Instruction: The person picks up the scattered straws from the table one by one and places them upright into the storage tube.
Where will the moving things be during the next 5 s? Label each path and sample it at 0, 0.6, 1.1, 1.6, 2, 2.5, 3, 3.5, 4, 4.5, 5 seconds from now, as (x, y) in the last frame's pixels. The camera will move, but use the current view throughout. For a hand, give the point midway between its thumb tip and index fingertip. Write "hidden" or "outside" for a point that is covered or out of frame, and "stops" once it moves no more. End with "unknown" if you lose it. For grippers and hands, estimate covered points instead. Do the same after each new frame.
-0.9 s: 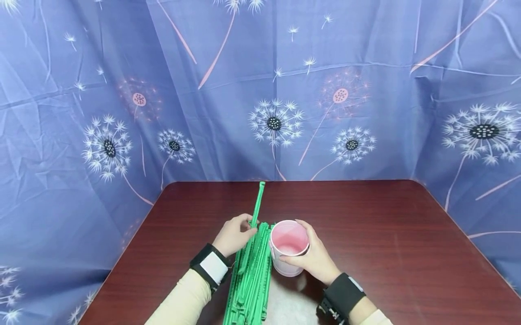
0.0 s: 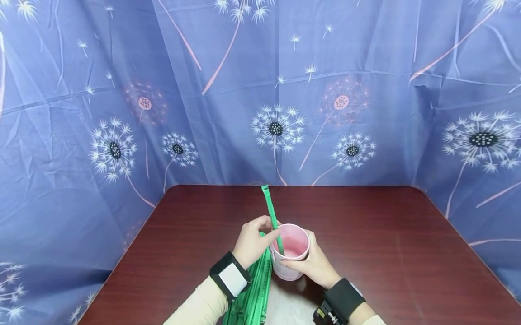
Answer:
green wrapped straw: (274, 220) (309, 232) stops
green wrapped straw: hidden hidden hidden hidden (235, 285) (251, 261) (293, 235) (290, 235) (281, 238) (281, 226) (281, 226)
left hand: (283, 227) (277, 229) (255, 242) (243, 253) (244, 253) (249, 207) (245, 187) (253, 198) (270, 215) (257, 246) (253, 253)

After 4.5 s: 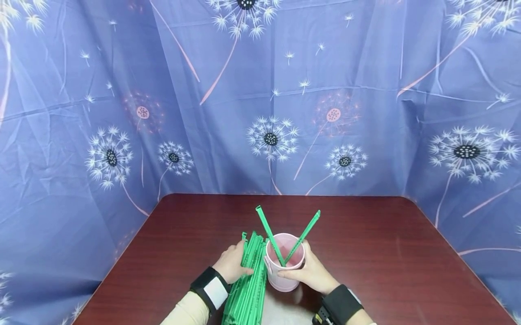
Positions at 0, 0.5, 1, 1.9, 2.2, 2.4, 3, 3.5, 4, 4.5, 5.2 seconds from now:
green wrapped straw: hidden (240, 266) (243, 255) (279, 219) (290, 225) (293, 223) (296, 233) (297, 235) (303, 242) (297, 231) (297, 231)
green wrapped straw: hidden hidden hidden hidden hidden hidden hidden (242, 253) (244, 247) (268, 239) (289, 242)
left hand: (252, 254) (247, 261) (245, 252) (271, 233) (278, 238) (267, 230) (244, 255) (241, 259) (249, 248) (272, 244) (281, 255)
right hand: (287, 256) (292, 249) (311, 231) (306, 221) (311, 222) (321, 219) (310, 227) (310, 233) (322, 233) (307, 234) (302, 239)

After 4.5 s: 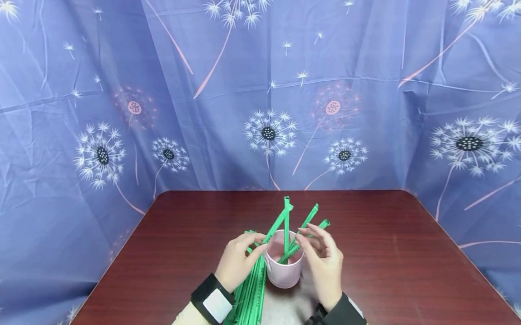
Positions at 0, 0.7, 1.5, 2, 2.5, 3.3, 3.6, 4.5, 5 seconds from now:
green wrapped straw: (267, 239) (289, 244) (317, 232) (302, 238) (299, 235) stops
green wrapped straw: hidden hidden hidden hidden (242, 262) (245, 251) (251, 237) (267, 234) (268, 226)
left hand: (271, 242) (280, 254) (260, 254) (249, 256) (246, 256) (255, 241) (262, 227) (271, 241) (260, 240)
right hand: (307, 232) (302, 238) (338, 224) (317, 232) (299, 236) (287, 242) stops

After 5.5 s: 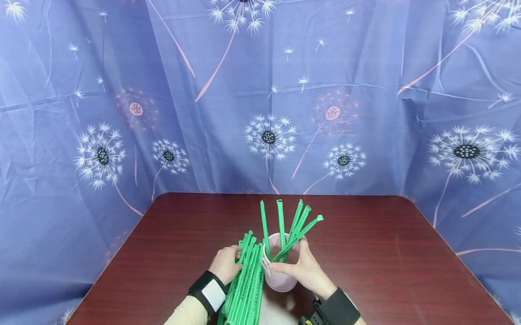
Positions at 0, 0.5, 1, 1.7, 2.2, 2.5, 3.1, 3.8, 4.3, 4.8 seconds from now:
green wrapped straw: (239, 267) (237, 266) (242, 236) (243, 219) (261, 232) stops
green wrapped straw: hidden hidden hidden hidden hidden hidden (240, 268) (242, 255) (234, 222) (248, 213)
left hand: (244, 257) (241, 250) (243, 226) (248, 213) (269, 240) (268, 240) (247, 257) (249, 248) (241, 213) (250, 209)

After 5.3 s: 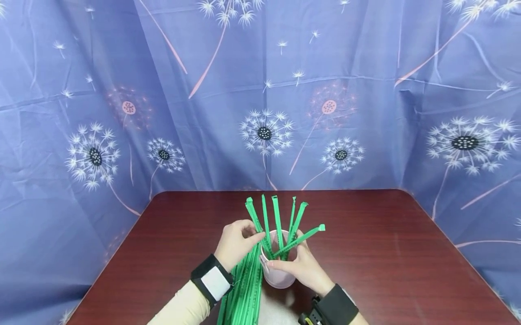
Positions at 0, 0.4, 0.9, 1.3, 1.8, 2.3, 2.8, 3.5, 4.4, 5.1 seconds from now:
green wrapped straw: hidden hidden hidden hidden hidden (232, 280) (227, 279) (242, 233) (247, 224) (258, 236)
left hand: (264, 235) (266, 240) (247, 245) (240, 257) (237, 259) (239, 256) (244, 243) (229, 195) (229, 193) (251, 217)

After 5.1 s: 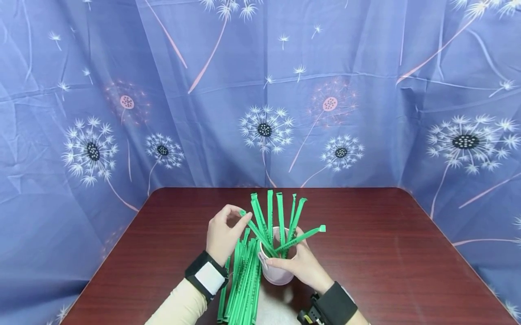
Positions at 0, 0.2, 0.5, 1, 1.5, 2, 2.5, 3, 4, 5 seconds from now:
green wrapped straw: (225, 278) (225, 278) (225, 278) (225, 278) (223, 276) (226, 240) (236, 226) (241, 219) (258, 233) (258, 233)
left hand: (251, 215) (253, 218) (253, 228) (233, 248) (231, 252) (235, 232) (235, 208) (239, 212) (263, 242) (244, 256)

